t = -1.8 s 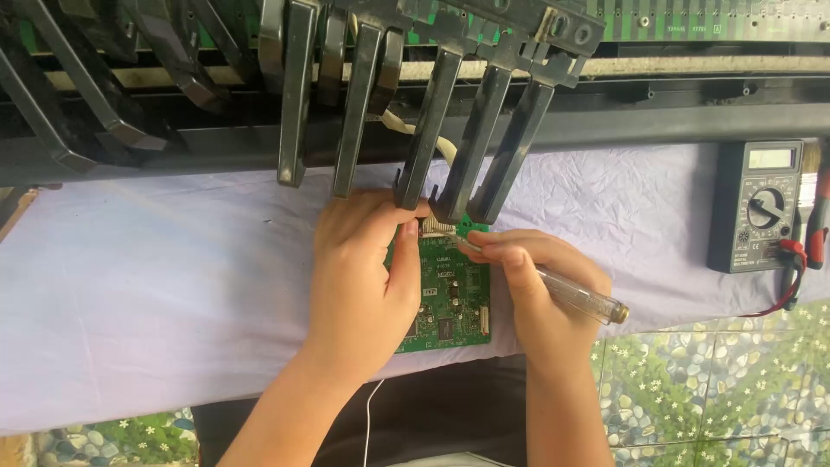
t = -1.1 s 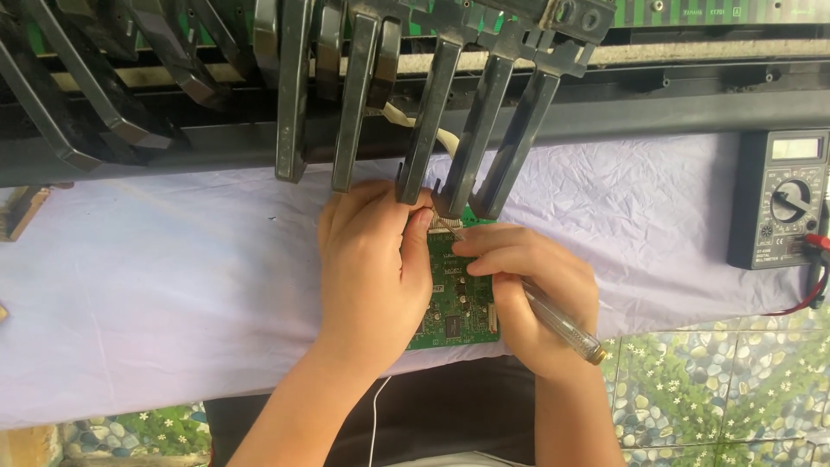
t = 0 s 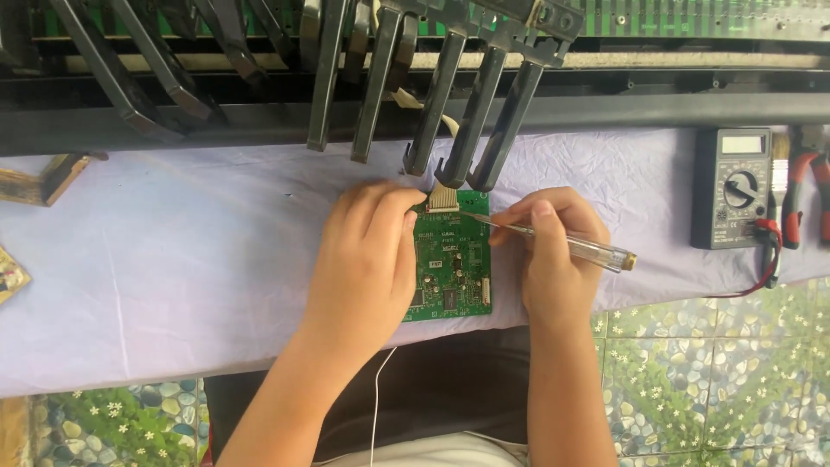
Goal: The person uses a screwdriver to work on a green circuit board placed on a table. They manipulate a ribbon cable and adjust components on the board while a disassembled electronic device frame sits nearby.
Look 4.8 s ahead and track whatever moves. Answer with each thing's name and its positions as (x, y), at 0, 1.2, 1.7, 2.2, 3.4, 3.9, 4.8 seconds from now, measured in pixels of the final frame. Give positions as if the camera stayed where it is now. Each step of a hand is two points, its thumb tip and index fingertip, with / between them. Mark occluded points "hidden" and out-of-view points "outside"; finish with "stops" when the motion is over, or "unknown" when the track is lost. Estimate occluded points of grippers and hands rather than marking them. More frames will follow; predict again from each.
clear-handled tester screwdriver: (565, 243) (547, 245) (544, 249) (543, 249) (544, 251) (540, 256) (542, 259)
left hand: (413, 223)/(422, 197) (382, 220)/(384, 183) (379, 212)/(368, 183) stops
right hand: (541, 211)/(520, 214) (503, 219)/(539, 190) (499, 223)/(529, 202) (498, 220)/(523, 211) (497, 221)/(521, 202) (499, 225)/(518, 207) (501, 225)/(515, 208)

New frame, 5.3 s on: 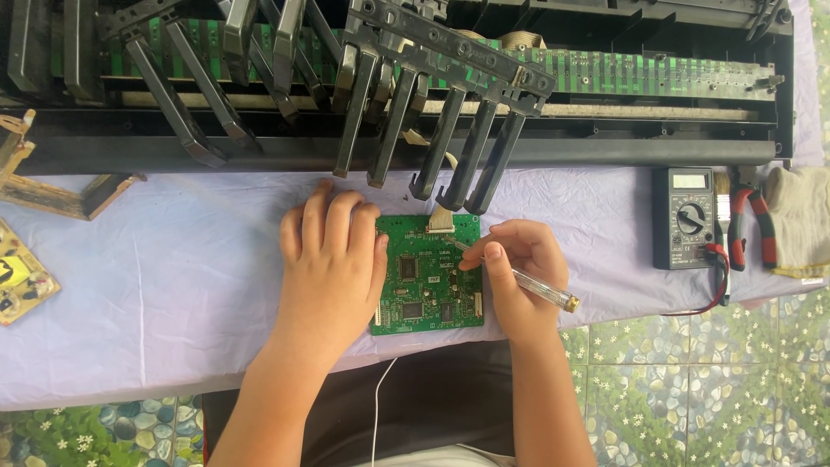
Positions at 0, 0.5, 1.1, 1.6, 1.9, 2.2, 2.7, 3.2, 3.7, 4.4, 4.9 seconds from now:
clear-handled tester screwdriver: (520, 278) (521, 277) (552, 282) (543, 276) (538, 276) (538, 275) (538, 275) (542, 279) (536, 289) stops
left hand: (381, 238)/(374, 210) (378, 238)/(373, 211) (380, 236)/(374, 212) (380, 236)/(374, 212) (380, 236)/(374, 212) (381, 238)/(374, 210) (383, 236)/(375, 208) (414, 261)/(422, 230) (404, 264)/(415, 231) stops
right hand: (486, 250)/(497, 235) (487, 250)/(498, 235) (527, 246)/(526, 239) (522, 241)/(524, 234) (516, 243)/(525, 228) (515, 243)/(530, 230) (517, 242)/(534, 236) (520, 251)/(529, 236) (506, 259)/(510, 243) (506, 257)/(505, 258) (511, 251)/(508, 255)

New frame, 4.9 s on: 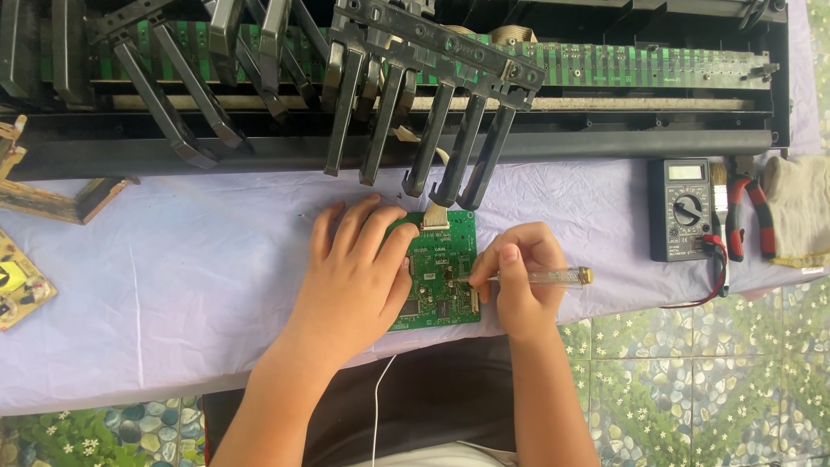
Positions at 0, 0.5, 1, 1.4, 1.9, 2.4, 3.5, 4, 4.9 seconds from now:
clear-handled tester screwdriver: (532, 278) (533, 279) (554, 292) (538, 316) (531, 330) (520, 324) (546, 294) stops
left hand: (400, 263)/(409, 229) (399, 263)/(410, 229) (385, 261)/(401, 228) (374, 272)/(400, 232) (373, 262)/(395, 232) (368, 263)/(392, 231) (387, 331)/(391, 247) stops
right hand: (506, 247)/(504, 251) (507, 251)/(500, 260) (530, 261)/(517, 263) (496, 286)/(495, 287) (493, 306)/(513, 297) (478, 303)/(484, 300) (535, 261)/(517, 266) (538, 253)/(516, 264) (533, 255)/(511, 268)

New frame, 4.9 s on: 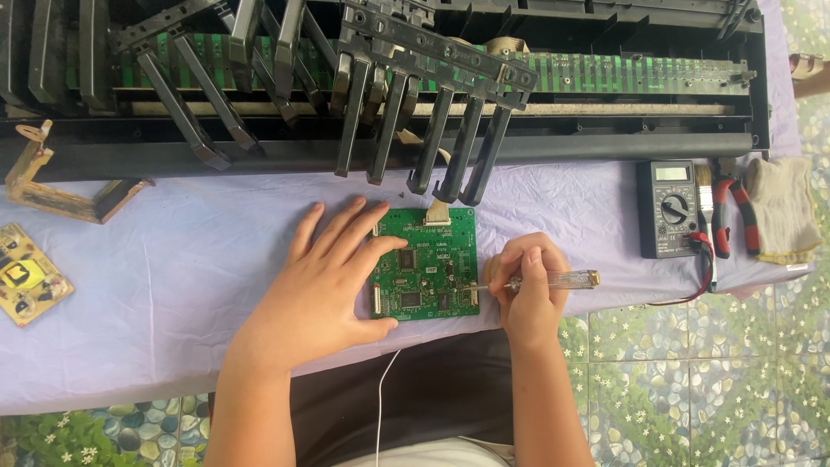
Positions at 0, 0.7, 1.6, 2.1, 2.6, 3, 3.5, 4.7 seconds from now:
clear-handled tester screwdriver: (539, 282) (541, 281) (543, 289) (567, 311) (563, 329) (564, 325) (544, 331) (469, 286)
left hand: (392, 326)/(396, 244) (392, 325)/(396, 240) (395, 322)/(400, 240) (395, 323)/(398, 243) (393, 326)/(397, 246) (395, 325)/(398, 248) (394, 324)/(398, 244) (376, 312)/(368, 296)
right hand: (530, 249)/(509, 262) (555, 250)/(516, 256) (558, 273)/(517, 277) (590, 298)/(541, 293) (555, 301)/(534, 303) (554, 294)/(547, 300) (518, 295)/(508, 304) (450, 309)/(450, 292)

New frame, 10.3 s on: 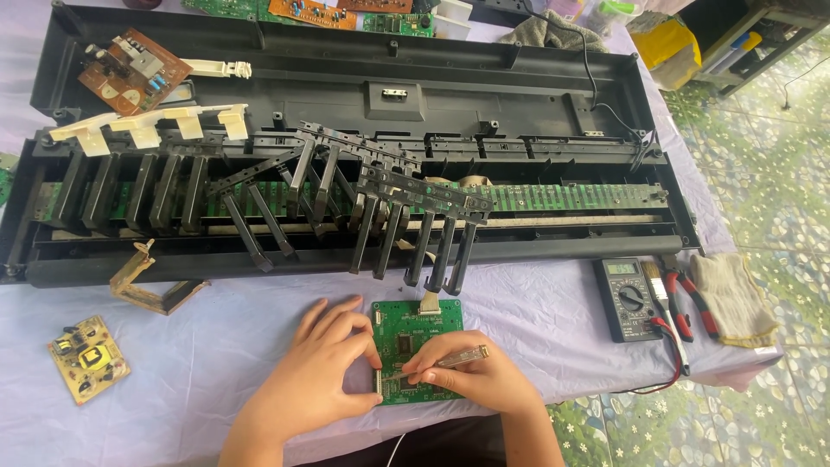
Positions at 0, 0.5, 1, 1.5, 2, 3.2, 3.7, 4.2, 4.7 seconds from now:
right hand: (424, 380)/(422, 375) (425, 379)/(423, 375) (426, 373)/(420, 366) (431, 367)/(426, 357) (429, 368)/(425, 360) (430, 368)/(426, 360) (430, 369)/(426, 361) (432, 370)/(428, 365) (435, 364)/(432, 360)

